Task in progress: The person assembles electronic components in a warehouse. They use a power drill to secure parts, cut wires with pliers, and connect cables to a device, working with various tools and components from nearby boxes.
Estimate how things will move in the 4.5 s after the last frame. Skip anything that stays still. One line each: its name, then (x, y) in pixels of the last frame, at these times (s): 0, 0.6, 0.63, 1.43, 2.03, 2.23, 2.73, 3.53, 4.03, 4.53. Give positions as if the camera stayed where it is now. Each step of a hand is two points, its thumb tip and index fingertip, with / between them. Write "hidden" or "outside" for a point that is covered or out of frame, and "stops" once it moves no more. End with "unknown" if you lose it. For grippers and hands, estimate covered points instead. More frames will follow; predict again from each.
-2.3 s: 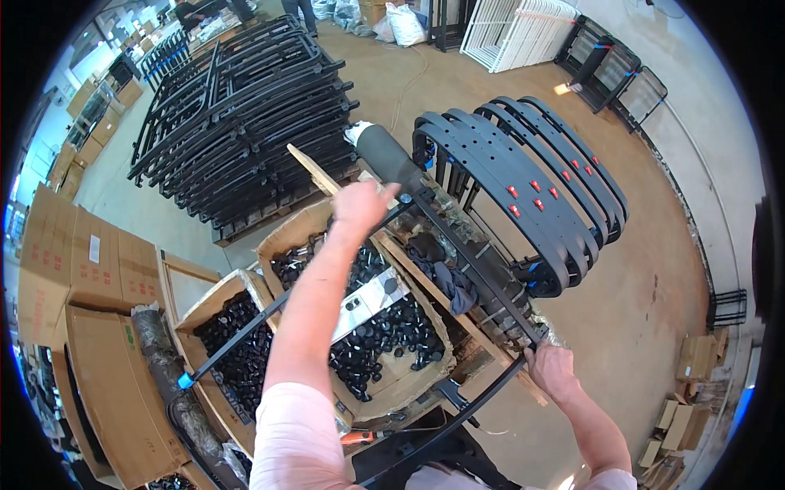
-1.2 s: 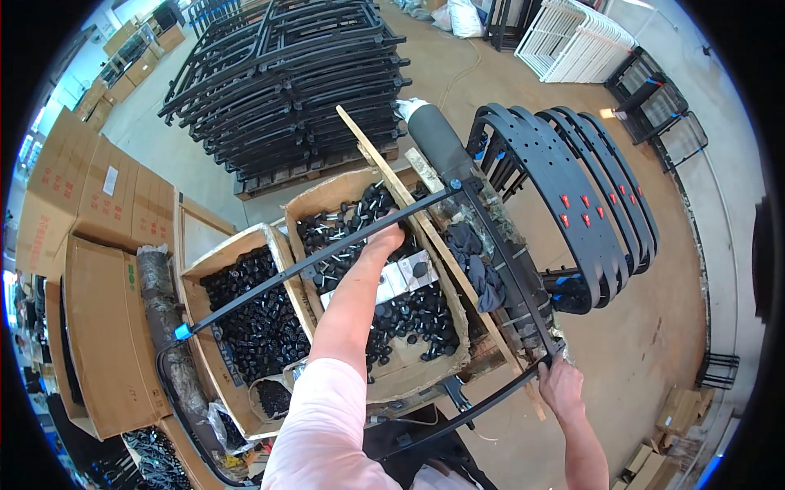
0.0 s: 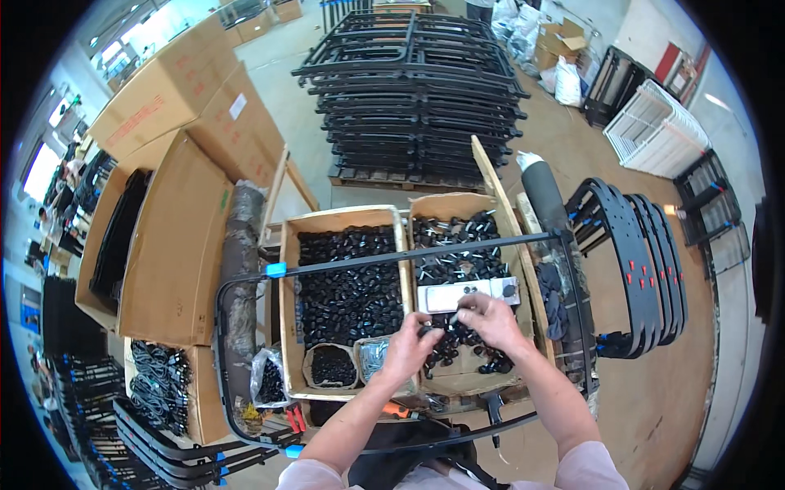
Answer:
black knob bolt: (453, 320) (403, 248) (403, 248) (399, 242) (399, 226) (397, 219) (416, 245) stops
black knob bolt: (426, 332) (362, 409) (360, 411) (375, 431) (429, 444) (434, 444) (439, 437) (448, 427) (448, 428) (454, 434)
left hand: (438, 332)/(428, 324) (368, 414)/(367, 397) (364, 415)/(363, 399) (380, 438)/(380, 423) (433, 454)/(434, 439) (437, 451)/(443, 437) (460, 435)/(453, 427) (448, 439)/(458, 421) (454, 444)/(450, 429) (450, 441)/(461, 432)
right hand: (459, 314)/(460, 303) (420, 253)/(412, 241) (420, 253)/(412, 240) (408, 246)/(420, 240) (392, 233)/(395, 221) (400, 236)/(403, 223) (404, 236)/(417, 221) (429, 246)/(423, 227) (430, 227)/(434, 221) (427, 231)/(429, 228)

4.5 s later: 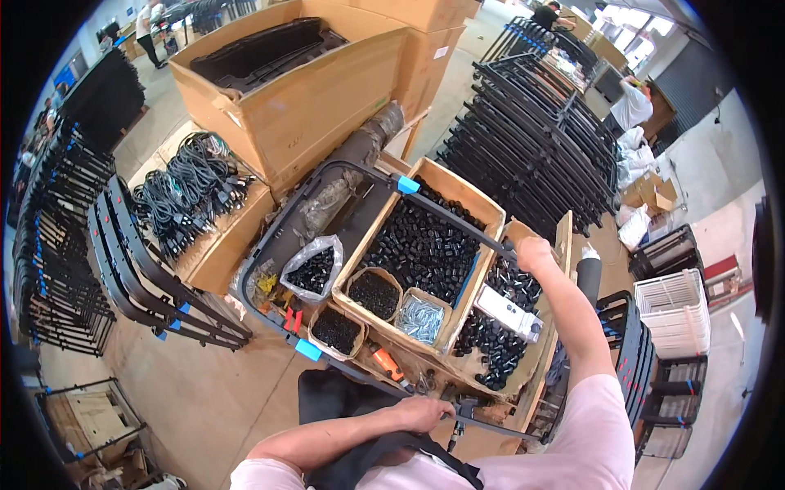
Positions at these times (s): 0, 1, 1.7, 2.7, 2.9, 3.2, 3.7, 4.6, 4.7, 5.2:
black power cord: hidden hidden hidden hidden hidden hidden (204, 171) (132, 132) (124, 127) (163, 170)
left hand: (442, 416)/(449, 415) (445, 420)/(454, 411) (232, 226)/(230, 218) (218, 156)/(208, 166) (212, 165)/(200, 178) (204, 175)/(201, 176) (190, 186)/(190, 188) (137, 132)/(137, 126) (123, 128)/(126, 123) (150, 191)/(176, 209)
right hand: (518, 245)/(518, 245) (507, 247)/(508, 238) (438, 397)/(444, 387) (463, 411)/(470, 412) (461, 419)/(472, 416) (455, 402)/(466, 399) (454, 407)/(461, 402) (447, 416)/(455, 404) (440, 414)/(451, 401) (368, 360)/(379, 343)

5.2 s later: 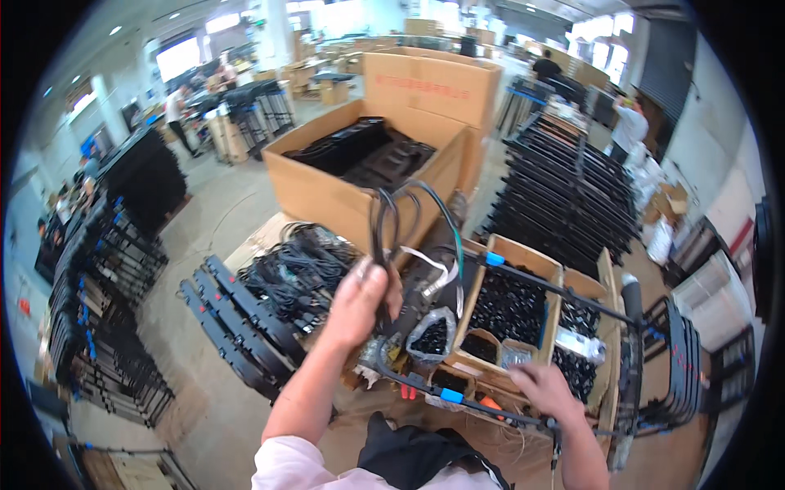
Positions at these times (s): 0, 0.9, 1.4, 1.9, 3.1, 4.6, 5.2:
black power cord: (385, 251) (451, 387) (460, 390) (465, 435) (401, 427) (392, 411) (384, 412)
left hand: (381, 266)/(392, 282) (449, 379)/(446, 403) (439, 396)/(438, 415) (401, 438)/(400, 424) (388, 410)/(393, 414) (399, 386)/(400, 395) (380, 422)/(377, 419)
right hand: (517, 379)/(516, 369) (523, 308)/(520, 315) (568, 282)/(557, 290) (543, 346)/(529, 362) (408, 413)/(402, 420) (404, 399)/(396, 405) (402, 391)/(395, 394)

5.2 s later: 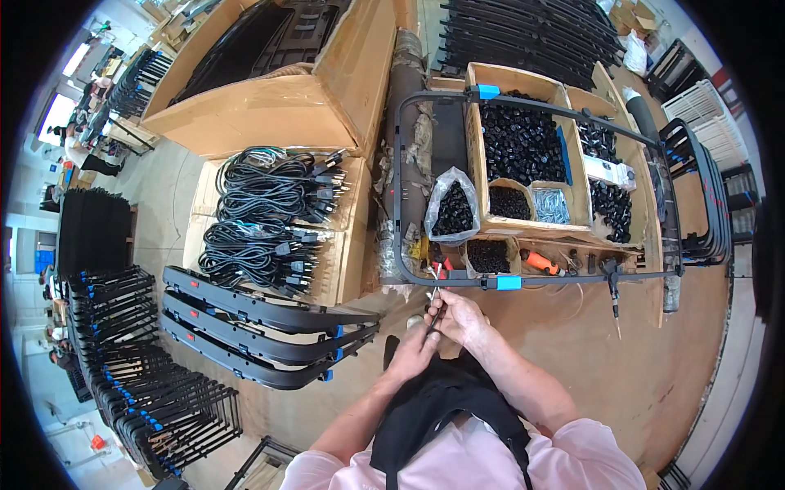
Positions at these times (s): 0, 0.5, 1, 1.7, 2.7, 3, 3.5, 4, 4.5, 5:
black power cord: (434, 321) (440, 311) (438, 309) (437, 286) (446, 295) (448, 294) (449, 291) (448, 294) (448, 306) (436, 313)
small black plastic cord clip: hidden hidden hidden hidden hidden hidden hidden (467, 219) (483, 298) (440, 289)
left hand: (435, 334)/(430, 330) (437, 327)/(440, 336) (437, 339)/(444, 340) (433, 305)/(439, 307) (442, 288)/(450, 292) (442, 286)/(452, 290) (444, 284)/(452, 288) (444, 283)/(453, 286) (442, 284)/(448, 288) (439, 284)/(442, 289)
right hand: (444, 288)/(437, 295) (458, 272)/(467, 270) (437, 251)/(439, 260) (448, 162)/(440, 170) (441, 210)/(448, 217) (461, 218)/(462, 214) (452, 211)/(451, 204) (463, 214)/(470, 225) (487, 297)/(481, 298) (444, 284)/(437, 284)

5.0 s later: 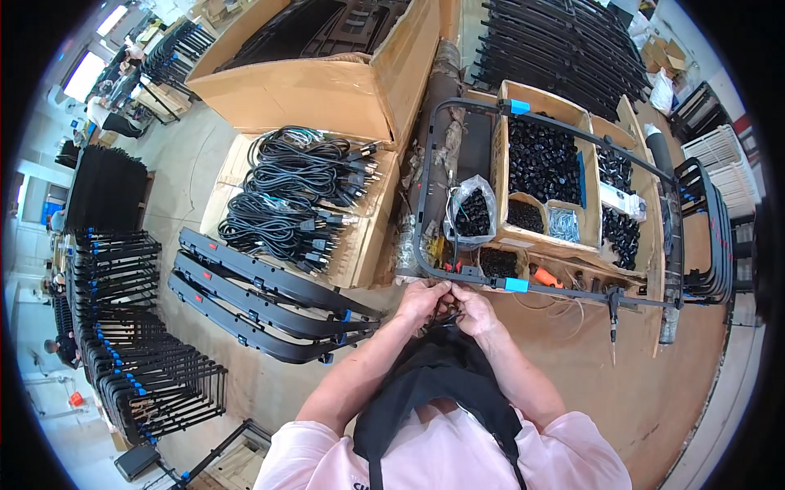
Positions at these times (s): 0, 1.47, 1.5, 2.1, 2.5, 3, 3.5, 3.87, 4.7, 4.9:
black power cord: (442, 311) (428, 317) (428, 317) (433, 314) (433, 311) (440, 321) (439, 330) (446, 330) (420, 303) (420, 303)
red-handled pliers: (453, 267) (453, 267) (453, 267) (456, 274) (459, 279) (472, 312) (460, 328) (458, 326) (455, 318) (448, 318)
left hand: (448, 284)/(451, 290) (439, 296)/(443, 301) (439, 295)/(443, 302) (441, 299)/(444, 300) (446, 303)/(449, 307) (454, 300)/(458, 304) (449, 302)/(453, 309) (448, 301)/(451, 308) (445, 253)/(430, 248) (459, 254)/(444, 250)
right hand: (453, 285)/(446, 284) (447, 294)/(440, 289) (447, 293)/(440, 289) (447, 300)/(447, 292) (450, 285)/(461, 274) (468, 325)/(472, 325) (464, 345)/(478, 318) (462, 347)/(477, 315) (451, 340)/(461, 301) (442, 337)/(460, 298)

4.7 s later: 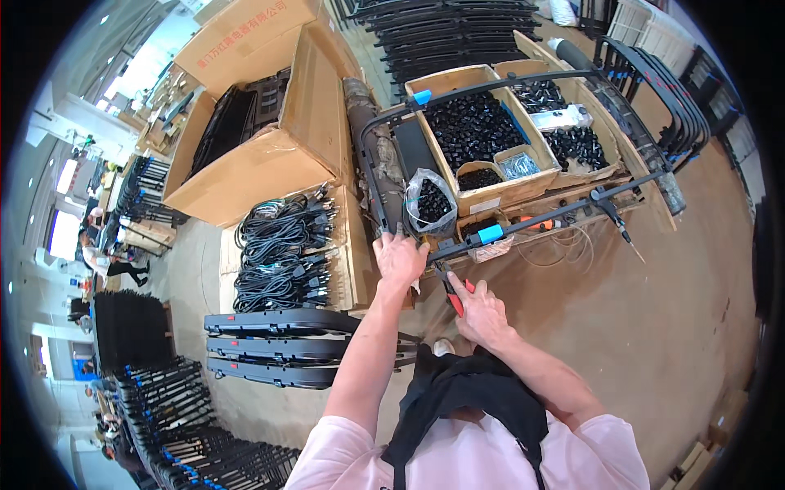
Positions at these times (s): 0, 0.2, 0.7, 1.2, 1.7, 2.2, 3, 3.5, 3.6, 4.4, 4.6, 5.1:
black power cord: (413, 292) (413, 292) (419, 264) (424, 242) (430, 277) (430, 300) (462, 305) hidden hidden hidden hidden hidden
red-handled pliers: (455, 292) (452, 293) (446, 289) (443, 293) (452, 292) (457, 282) (465, 276) stops
black vented plastic cover: hidden hidden hidden hidden hidden hidden (265, 128) (265, 128) (262, 124) (381, 153) (391, 175) (395, 181)
left hand: (424, 244)/(411, 247) (437, 240)/(425, 243) (436, 230)/(427, 234) (431, 231)/(423, 237) (427, 233)/(418, 239) (426, 239)/(416, 247) (277, 84)/(273, 91) (295, 135)/(295, 138) (288, 129)/(287, 132) (408, 209)/(422, 206) (369, 252)/(376, 245) (409, 254)/(386, 245)
right hand: (465, 315)/(455, 275) (456, 317)/(454, 274) (447, 311)/(449, 271) (447, 313)/(451, 271) (455, 312)/(450, 284) (457, 293)/(464, 287) (485, 292)/(483, 288) (515, 282)/(518, 275) (515, 282)/(518, 274) (419, 143)/(407, 150) (416, 165)/(410, 171) (412, 182)/(414, 180)

